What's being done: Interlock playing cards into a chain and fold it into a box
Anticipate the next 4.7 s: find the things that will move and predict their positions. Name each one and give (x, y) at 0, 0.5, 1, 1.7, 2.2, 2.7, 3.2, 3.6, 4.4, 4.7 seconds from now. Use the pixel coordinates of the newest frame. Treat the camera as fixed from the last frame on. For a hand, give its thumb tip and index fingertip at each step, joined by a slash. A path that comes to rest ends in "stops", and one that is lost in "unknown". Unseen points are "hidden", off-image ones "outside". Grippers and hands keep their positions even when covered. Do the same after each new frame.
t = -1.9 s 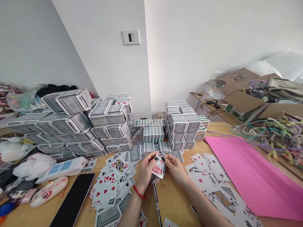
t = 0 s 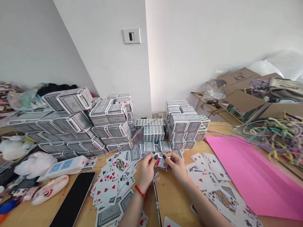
folded cards with red print: (161, 162) (161, 168) (162, 161) (162, 161) (161, 162) (161, 165) (160, 168) (159, 165) (158, 165) (158, 163)
left hand: (156, 158)/(159, 159) (157, 160)/(162, 159) (153, 155)/(158, 153) (156, 158)/(158, 154) (156, 158)/(159, 153) (155, 161)/(158, 161) (156, 161)/(161, 163) (157, 160)/(158, 157) (157, 157)/(158, 162) (154, 156)/(155, 156)
right hand: (165, 157)/(165, 159) (164, 160)/(162, 162) (167, 156)/(166, 157) (167, 156)/(165, 156) (166, 157)/(165, 157) (165, 160)/(167, 160) (164, 161)/(163, 163) (162, 160)/(161, 161) (163, 159)/(163, 162) (160, 163)/(162, 163)

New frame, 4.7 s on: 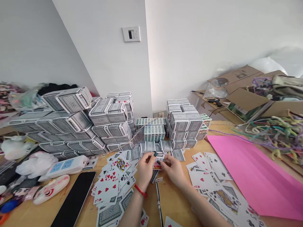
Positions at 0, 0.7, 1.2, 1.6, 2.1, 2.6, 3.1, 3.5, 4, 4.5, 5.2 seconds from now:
folded cards with red print: (159, 162) (162, 163) (164, 164) (165, 162) (162, 159) stops
left hand: (155, 156)/(156, 155) (157, 158)/(161, 155) (159, 160)/(162, 155) (157, 159)/(159, 155) (157, 162)/(158, 164) (164, 165)/(157, 166) (165, 167)/(159, 167) (163, 168)/(159, 167) (163, 169)/(160, 167) (166, 170)/(160, 168) (166, 170)/(162, 171)
right hand: (160, 162)/(163, 162) (166, 157)/(163, 158) (165, 156)/(160, 161) (166, 154)/(159, 161) (168, 153)/(164, 156) (168, 154)/(169, 158) (165, 157)/(168, 157) (164, 159)/(167, 158) (162, 161)/(167, 159) (164, 159)/(166, 160) (163, 160)/(167, 162)

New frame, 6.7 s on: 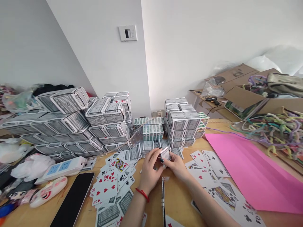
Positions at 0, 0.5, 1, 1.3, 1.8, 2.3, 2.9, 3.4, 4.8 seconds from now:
left hand: (161, 165)/(161, 150) (156, 156)/(160, 160) (160, 162)/(158, 150) (164, 167)/(162, 151) (163, 166)/(161, 151) (163, 167)/(161, 151) (159, 165)/(159, 150) stops
right hand: (162, 160)/(160, 156) (159, 166)/(159, 154) (164, 159)/(163, 149) (165, 159)/(163, 148) (164, 162)/(164, 148) (165, 160)/(162, 148) (164, 156)/(159, 156) (165, 157)/(161, 158) (164, 158)/(162, 164)

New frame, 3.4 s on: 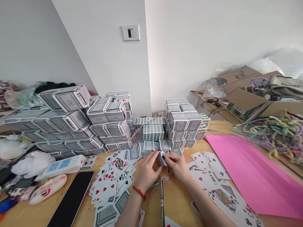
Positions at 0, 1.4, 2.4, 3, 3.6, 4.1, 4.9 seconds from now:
folded cards with red print: (162, 159) (161, 160) (160, 159) (157, 161) (161, 165) (163, 166) (165, 165)
left hand: (159, 166)/(160, 151) (158, 166)/(160, 151) (158, 165)/(160, 151) (161, 159)/(159, 159) (158, 158)/(160, 161) (161, 160)/(162, 167) (161, 162)/(161, 171)
right hand: (165, 157)/(161, 158) (164, 158)/(162, 164) (164, 164)/(160, 167) (160, 166)/(162, 166) (162, 160)/(163, 165) (164, 156)/(164, 164) (167, 152)/(167, 160)

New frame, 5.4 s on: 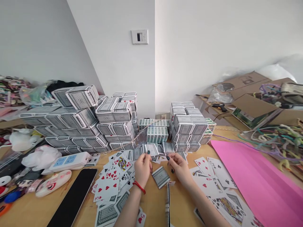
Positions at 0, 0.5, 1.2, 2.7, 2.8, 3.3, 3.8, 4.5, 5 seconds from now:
folded gray-backed card: (160, 177) (160, 177) (156, 161) (168, 150) stops
chain of interlocked cards: (168, 205) (168, 205) (168, 205) (168, 205) (167, 211) (162, 202) (158, 184) stops
box of interlocked cards: hidden hidden hidden hidden hidden hidden outside outside (180, 134)
left hand: (150, 154)/(151, 162) (153, 155)/(154, 164) (158, 167)/(157, 154) (171, 178)/(172, 167) (172, 190)/(179, 179) (146, 164)/(151, 165) (134, 157)/(137, 153) (130, 156)/(135, 154) (129, 155)/(135, 154)
right hand: (169, 158)/(167, 158) (165, 162)/(164, 162) (167, 160)/(165, 163) (181, 153)/(180, 156) (182, 153)/(182, 156) (184, 153)/(183, 154) (189, 156)/(188, 158) outside (197, 138)/(199, 136)

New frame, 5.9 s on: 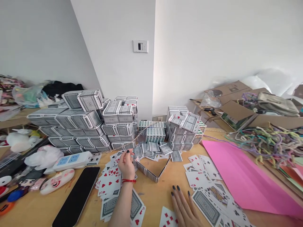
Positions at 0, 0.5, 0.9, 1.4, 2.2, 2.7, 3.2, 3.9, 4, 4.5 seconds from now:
chain of interlocked cards: (157, 178) (157, 178) (157, 178) (157, 178) (157, 178) (157, 178) (157, 177) (151, 191) (146, 195) (140, 195)
ten of diamonds card: (170, 219) (178, 171) (178, 171) (178, 171) hidden hidden hidden hidden hidden hidden
loose pile of playing cards: (114, 185) (114, 185) (121, 185) (122, 186) (123, 179) (121, 172) (117, 176) stops
loose pile of playing cards: (210, 189) (211, 191) (204, 194) (187, 189) (189, 174) (188, 174) (192, 177) stops
left hand: (128, 153)/(132, 151) (124, 149)/(127, 146) (122, 175)/(121, 164) (119, 176)/(115, 162) (130, 192)/(123, 172) (129, 188)/(127, 169) (142, 164)/(136, 154) (145, 167)/(147, 156) (146, 167)/(151, 156) (150, 166)/(153, 157)
right hand: (175, 215)/(170, 196) (184, 165)/(187, 153) (190, 170)/(193, 159) (200, 174)/(199, 162) (177, 178)/(188, 163) (178, 185)/(184, 168) (169, 172)/(160, 166) (178, 164)/(173, 158) (176, 162)/(170, 158) (169, 152)/(167, 150)

